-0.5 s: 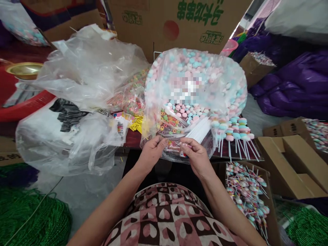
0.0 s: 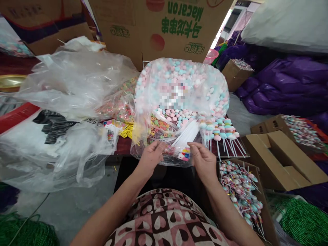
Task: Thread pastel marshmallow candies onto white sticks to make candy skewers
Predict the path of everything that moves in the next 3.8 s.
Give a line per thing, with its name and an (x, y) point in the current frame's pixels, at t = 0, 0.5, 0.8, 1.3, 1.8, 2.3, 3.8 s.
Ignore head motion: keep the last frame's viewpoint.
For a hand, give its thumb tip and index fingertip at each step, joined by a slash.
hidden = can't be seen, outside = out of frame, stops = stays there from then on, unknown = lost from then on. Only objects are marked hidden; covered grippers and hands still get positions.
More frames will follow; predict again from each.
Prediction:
clear printed candy wrapper: (177, 152) (170, 143) (168, 139) (157, 142) (154, 139) (157, 140) (158, 140)
pastel marshmallow skewer: hidden hidden (227, 130) (188, 137) (187, 143) (189, 144) (190, 146)
left hand: (166, 141)/(162, 149) (159, 138)/(156, 144) (157, 135)/(152, 143) (141, 134)/(140, 144) (141, 134)/(139, 143) (143, 135)/(140, 143) (145, 135)/(143, 143)
right hand: (194, 144)/(190, 142) (207, 139)/(208, 143) (223, 136)/(221, 140) (206, 155)/(202, 154) (211, 158)/(208, 155) (213, 160)/(208, 156) (214, 164)/(210, 159)

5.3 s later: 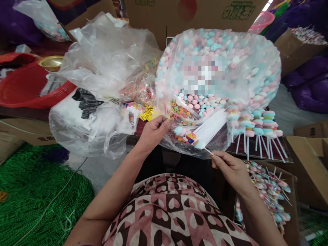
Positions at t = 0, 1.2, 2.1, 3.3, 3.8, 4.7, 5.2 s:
clear printed candy wrapper: (181, 130) (156, 116) (163, 113) (160, 126) (162, 126) (159, 125) (160, 124)
pastel marshmallow skewer: (191, 138) (170, 130) (171, 125) (167, 133) (169, 132) (167, 132) (170, 132)
left hand: (172, 119)/(170, 125) (167, 111)/(171, 115) (179, 124)/(182, 127) (161, 115)/(167, 114) (165, 113)/(167, 119) (145, 107)/(152, 106) (159, 109)/(162, 109)
right hand: (213, 156)/(209, 155) (184, 154)/(178, 156) (183, 149)/(177, 149) (182, 152)/(177, 155) (185, 145)/(181, 149) (185, 148)/(182, 148) (185, 149)/(180, 152)

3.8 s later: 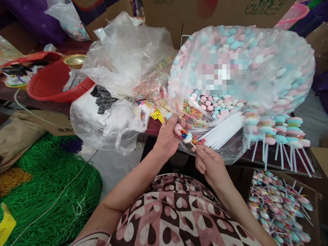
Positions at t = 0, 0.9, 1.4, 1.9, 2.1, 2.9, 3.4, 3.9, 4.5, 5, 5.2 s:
clear printed candy wrapper: (176, 126) (172, 124) (173, 124) (174, 123) (177, 124) (179, 126) (192, 113) (187, 113) (195, 115) (194, 118) (194, 119)
pastel marshmallow skewer: (181, 132) (179, 132) (182, 132) (182, 132) (183, 132) (186, 133) (193, 121) (187, 120) (194, 123) stops
left hand: (181, 113)/(181, 119) (159, 105)/(166, 105) (174, 109)/(176, 108) (183, 118)/(184, 123) (183, 120)/(185, 118) (188, 121)/(188, 119) (192, 129)/(195, 127) (195, 131)/(195, 135) (196, 134)/(194, 139) (195, 133)/(191, 140) (194, 133)/(191, 139)
right hand: (197, 147)/(192, 150) (197, 150)/(193, 149) (196, 150)/(191, 154) (192, 149)/(188, 151) (194, 148)/(189, 152) (196, 151)/(190, 148) (200, 143)/(194, 148) (203, 139)/(199, 138) (199, 134)/(195, 131) stops

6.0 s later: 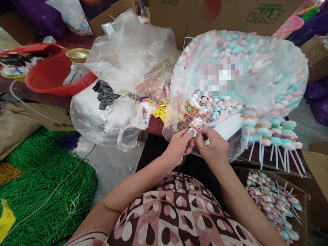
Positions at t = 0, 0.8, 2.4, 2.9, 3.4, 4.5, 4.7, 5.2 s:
clear printed candy wrapper: (198, 119) (204, 124) (199, 122) (204, 124) (203, 126) (199, 123) stops
pastel marshmallow skewer: (197, 123) (203, 128) (197, 126) (202, 127) (201, 129) (198, 126) stops
left hand: (197, 131)/(193, 136) (200, 134)/(195, 139) (196, 134)/(196, 130) (198, 137)/(199, 138) (204, 136)/(197, 138) (199, 132)/(196, 139) stops
right hand: (201, 132)/(197, 133) (204, 138)/(200, 139) (200, 132)/(198, 134) (206, 136)/(203, 137) (205, 140)/(202, 140) (201, 136)/(197, 135) stops

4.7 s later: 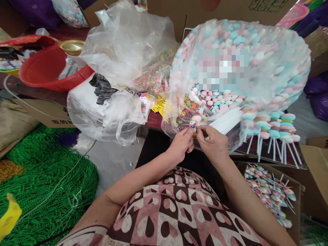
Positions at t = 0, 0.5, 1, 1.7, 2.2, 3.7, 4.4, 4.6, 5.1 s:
clear printed candy wrapper: (197, 117) (196, 117) (197, 118) (193, 109) (193, 108) (191, 105) (186, 108) (193, 111) (196, 112)
pastel marshmallow skewer: (196, 120) (195, 119) (196, 120) (192, 113) (193, 112) (193, 109) (187, 112) (193, 114) (196, 116)
left hand: (198, 125)/(195, 132) (197, 124)/(196, 131) (197, 125)/(195, 130) (191, 123)/(185, 122) (195, 124)/(186, 123) (203, 127)/(201, 113) (196, 125)/(197, 125) (199, 129)/(198, 131) (204, 133)/(199, 132)
right hand: (200, 129)/(196, 129) (198, 129)/(194, 128) (198, 131)/(195, 131) (194, 135)/(193, 132) (182, 140)/(181, 139) (203, 138)/(197, 140) (200, 138)/(193, 142) (206, 131)/(201, 127) (200, 129)/(196, 128)

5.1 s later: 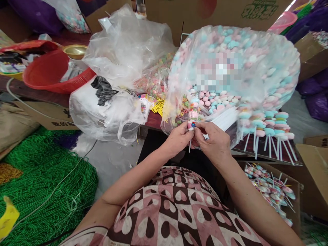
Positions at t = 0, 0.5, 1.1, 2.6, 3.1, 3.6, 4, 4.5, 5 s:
clear printed candy wrapper: (193, 111) (194, 115) (197, 119) (189, 111) (188, 112) (193, 111) (189, 112) (191, 112) (190, 108)
pastel marshmallow skewer: (193, 115) (194, 117) (196, 121) (189, 110) (187, 110) (192, 108) (188, 110) stops
left hand: (202, 131)/(196, 130) (199, 129)/(197, 129) (198, 125)/(198, 128) (189, 127)/(186, 133) (192, 129)/(189, 136) (195, 120)/(198, 124) (198, 125)/(190, 134) (197, 117)/(198, 121) (202, 122)/(204, 123)
right hand: (197, 127)/(194, 127) (198, 129)/(194, 129) (198, 133)/(195, 136) (196, 130)/(193, 133) (197, 132)/(192, 126) (201, 132)/(196, 134) (199, 132)/(195, 133) (199, 132)/(193, 133) (195, 132)/(193, 145)

